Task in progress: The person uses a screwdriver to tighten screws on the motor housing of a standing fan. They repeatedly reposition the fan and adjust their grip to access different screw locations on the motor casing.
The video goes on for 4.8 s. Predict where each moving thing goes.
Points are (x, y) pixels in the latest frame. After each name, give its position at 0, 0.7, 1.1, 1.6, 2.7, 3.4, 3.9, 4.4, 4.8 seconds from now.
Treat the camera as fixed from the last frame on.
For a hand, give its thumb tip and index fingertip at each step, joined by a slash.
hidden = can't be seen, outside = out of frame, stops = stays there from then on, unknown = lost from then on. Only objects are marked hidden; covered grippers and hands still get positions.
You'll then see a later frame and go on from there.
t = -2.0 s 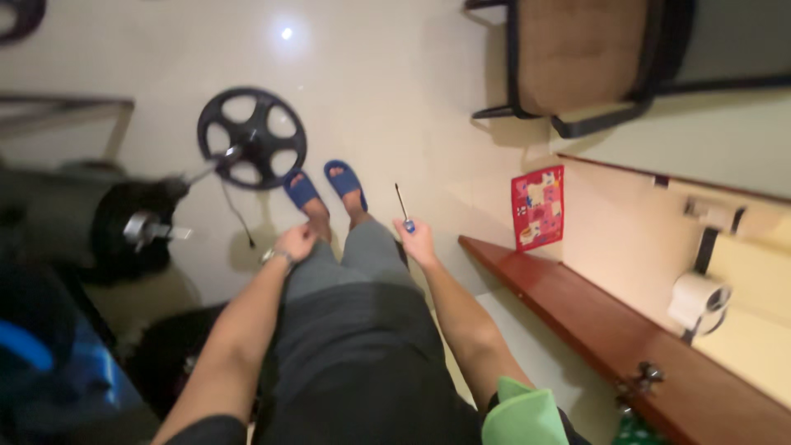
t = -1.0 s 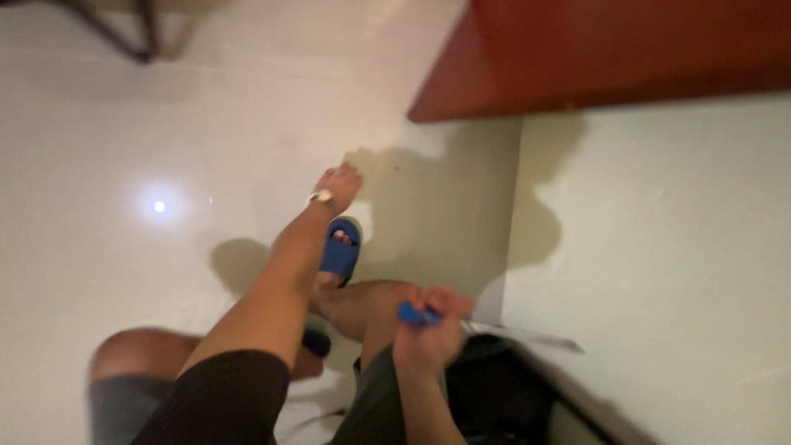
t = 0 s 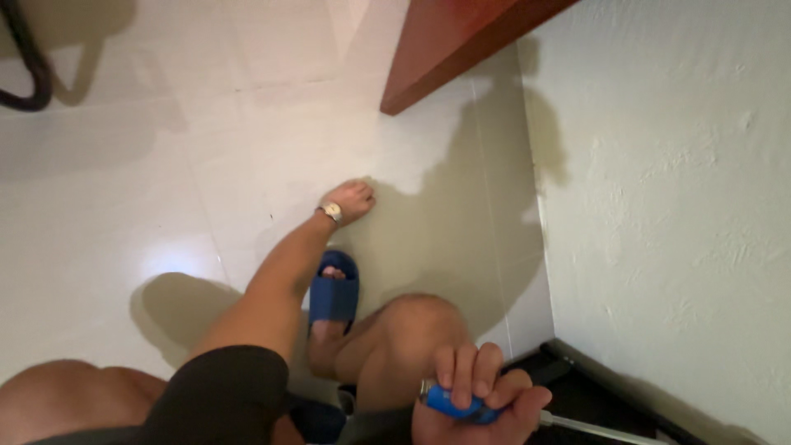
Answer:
blue-handled screwdriver: (534, 417) (358, 135) (370, 171) (328, 176) (93, 271) (113, 254) (235, 197) (144, 111) (48, 139)
small metal screw: (372, 195) (235, 83) hidden hidden (19, 411) outside hidden hidden hidden
left hand: (366, 203)/(368, 200) (179, 92)/(166, 46) (281, 140)/(279, 123) (145, 184)/(141, 176) (8, 431)/(3, 422) outside outside outside outside
right hand: (551, 392)/(499, 404) (338, 123)/(333, 135) (336, 164)/(354, 168) (305, 206)/(327, 201) (103, 290)/(125, 277) (125, 271)/(146, 260) (218, 205)/(240, 211) (153, 114)/(166, 146) (54, 122)/(82, 163)

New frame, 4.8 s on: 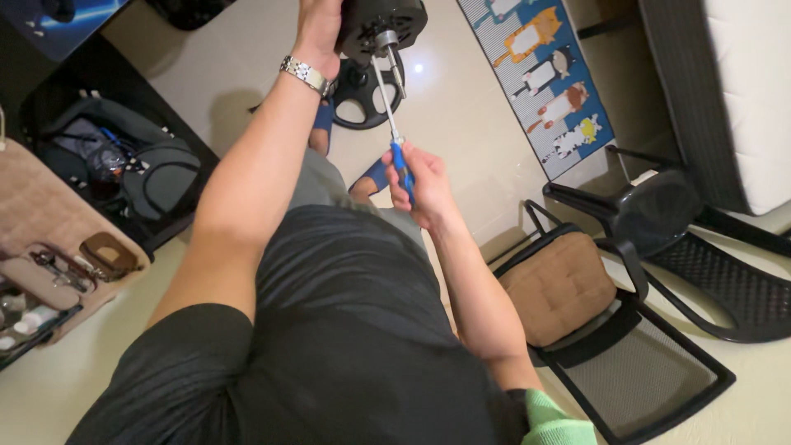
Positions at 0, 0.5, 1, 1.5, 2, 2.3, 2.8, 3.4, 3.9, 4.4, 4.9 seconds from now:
blue-handled screwdriver: (395, 140) (392, 130) (393, 129) (391, 130) (395, 133) (394, 133) (406, 127) (394, 130) (403, 127) (404, 121) (398, 129)
black standing fan with bare motor housing: (381, 20) (381, 13) (384, 14) (384, 16) (385, 15) (383, 13) (384, 12) outside outside outside outside
right hand: (409, 145)/(388, 161) (408, 139)/(387, 156) (408, 141)/(387, 156) (408, 143)/(386, 158) (411, 142)/(391, 158) (412, 140)/(392, 156) (401, 143)/(399, 151) (389, 151)/(391, 142) (420, 154)/(401, 164) (406, 147)/(409, 140) (405, 145)/(401, 155)

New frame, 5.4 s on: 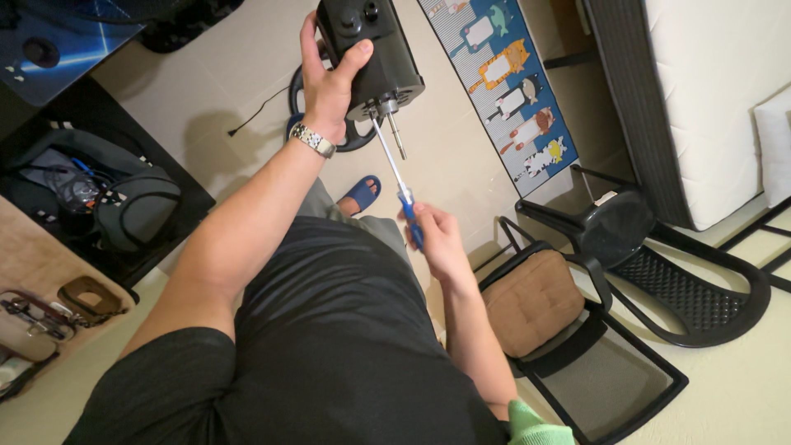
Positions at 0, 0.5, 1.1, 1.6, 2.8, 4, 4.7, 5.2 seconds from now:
right hand: (412, 202)/(403, 211) (406, 214)/(398, 208) (401, 215)/(390, 216) (407, 214)/(393, 217) (399, 205)/(382, 215) (395, 205)/(391, 206) (394, 208)/(390, 212) (403, 207)/(386, 207)

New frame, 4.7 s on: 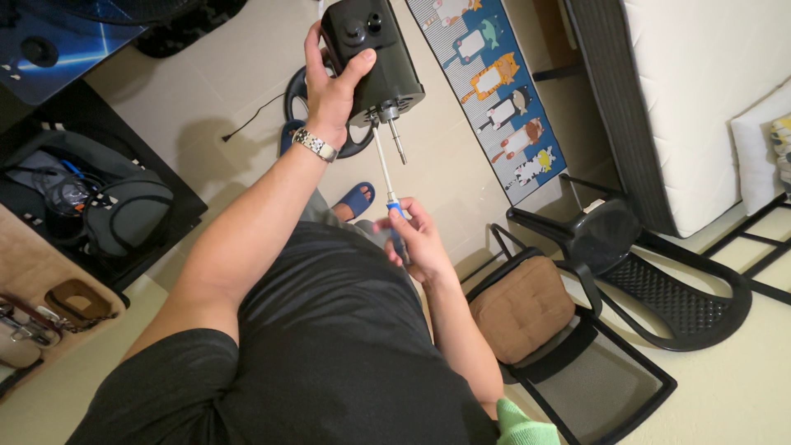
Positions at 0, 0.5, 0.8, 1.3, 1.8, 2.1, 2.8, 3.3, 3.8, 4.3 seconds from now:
blue-handled screwdriver: (392, 195) (392, 194) (392, 197) (395, 195) (397, 194) (402, 208) (467, 91) (426, 64) (428, 67) (442, 63)
small metal screw: (374, 122) (374, 123) (373, 124) (374, 122) (373, 123) (374, 119) (376, 115) (381, 121) (388, 128) (396, 137)
left hand: (367, 60)/(328, 21) (367, 59)/(328, 21) (367, 60)/(328, 22) (358, 57)/(324, 22) (361, 128)/(367, 125) (372, 120)/(373, 121) (375, 117)/(375, 120) (370, 117)/(375, 121) (375, 123)/(377, 123) (397, 141)/(390, 134)
right hand: (394, 210)/(390, 214) (402, 209)/(385, 210) (407, 207)/(394, 218) (407, 206)/(390, 211) (400, 210)/(399, 201) (400, 221)/(406, 213) (448, 105)/(466, 105) (401, 87)/(415, 67) (401, 88)/(416, 71) (419, 89)/(425, 75)

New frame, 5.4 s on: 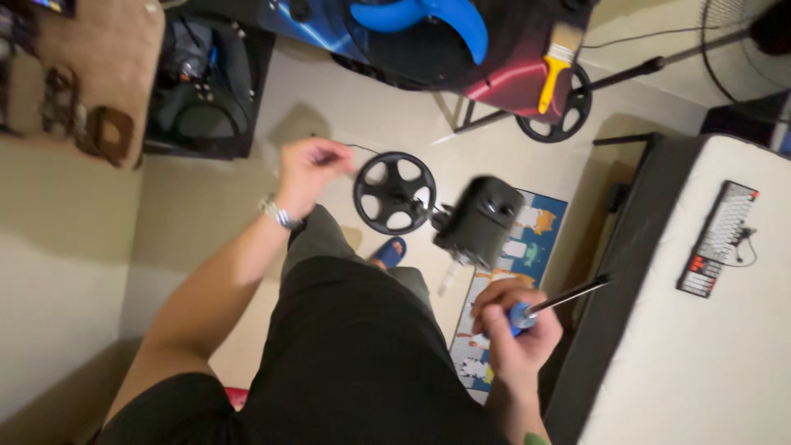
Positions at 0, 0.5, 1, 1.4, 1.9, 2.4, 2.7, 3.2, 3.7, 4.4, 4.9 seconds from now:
blue-handled screwdriver: (539, 308) (372, 131) (374, 117) (364, 108) (362, 102) (361, 103) (362, 84) (337, 65) (391, 222) (413, 317) (475, 292)
black standing fan with bare motor housing: (477, 222) (477, 222) (477, 222) (477, 222) (477, 222) (477, 222) (477, 222) (477, 222) (477, 222) (455, 218) (497, 227)
left hand: (347, 159)/(344, 151) outside outside (278, 2)/(281, 0) (267, 1)/outside outside outside (343, 86)/(351, 97) (382, 200)/(384, 196) (424, 211)/(439, 211) (478, 194)/(507, 198)
right hand: (489, 302)/(500, 305) (343, 139)/(348, 148) (345, 122)/(348, 133) (334, 113)/(338, 125) (331, 107)/(336, 119) (332, 108)/(337, 118) (359, 92)/(343, 95) (314, 114)/(340, 83) (376, 193)/(403, 179) (410, 279)/(430, 296) (438, 266)/(529, 288)

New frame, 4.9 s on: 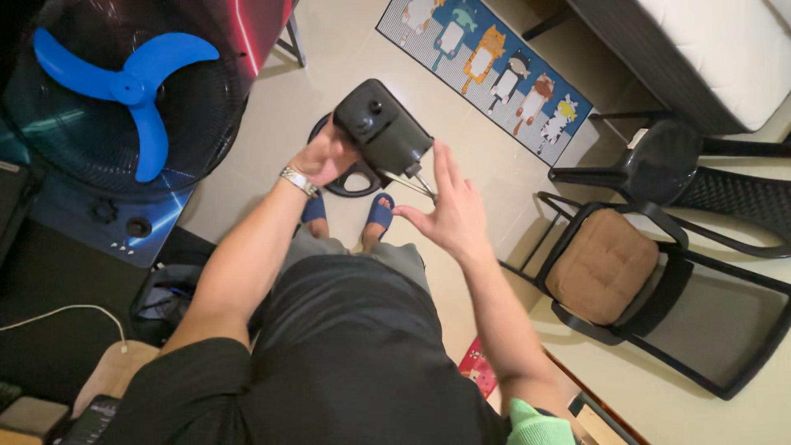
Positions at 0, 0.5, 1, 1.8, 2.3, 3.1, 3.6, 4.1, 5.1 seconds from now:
blue-handled screwdriver: (430, 194) (415, 184) (432, 179) (465, 156) (468, 165) (460, 162) (447, 165) (447, 166) (374, 165)
black standing fan with bare motor housing: (382, 127) (383, 135) (383, 137) (391, 143) (397, 150) (398, 144) (393, 129) (393, 129) (335, 103)
left hand: (338, 144)/(356, 102) (355, 117)/(361, 105) (345, 124)/(347, 113) (392, 190)/(382, 193) (394, 196)/(384, 195) (401, 192)/(388, 192) (404, 179)/(395, 178) (411, 184)/(387, 174) (370, 176)/(326, 116)
right hand: (395, 216)/(445, 140) (380, 192)/(429, 133) (400, 189)/(433, 137) (438, 151)/(436, 144) (443, 161)/(441, 156) (437, 161)/(433, 155) (426, 159)/(426, 162) (427, 163)/(426, 160) (367, 144)/(365, 149)

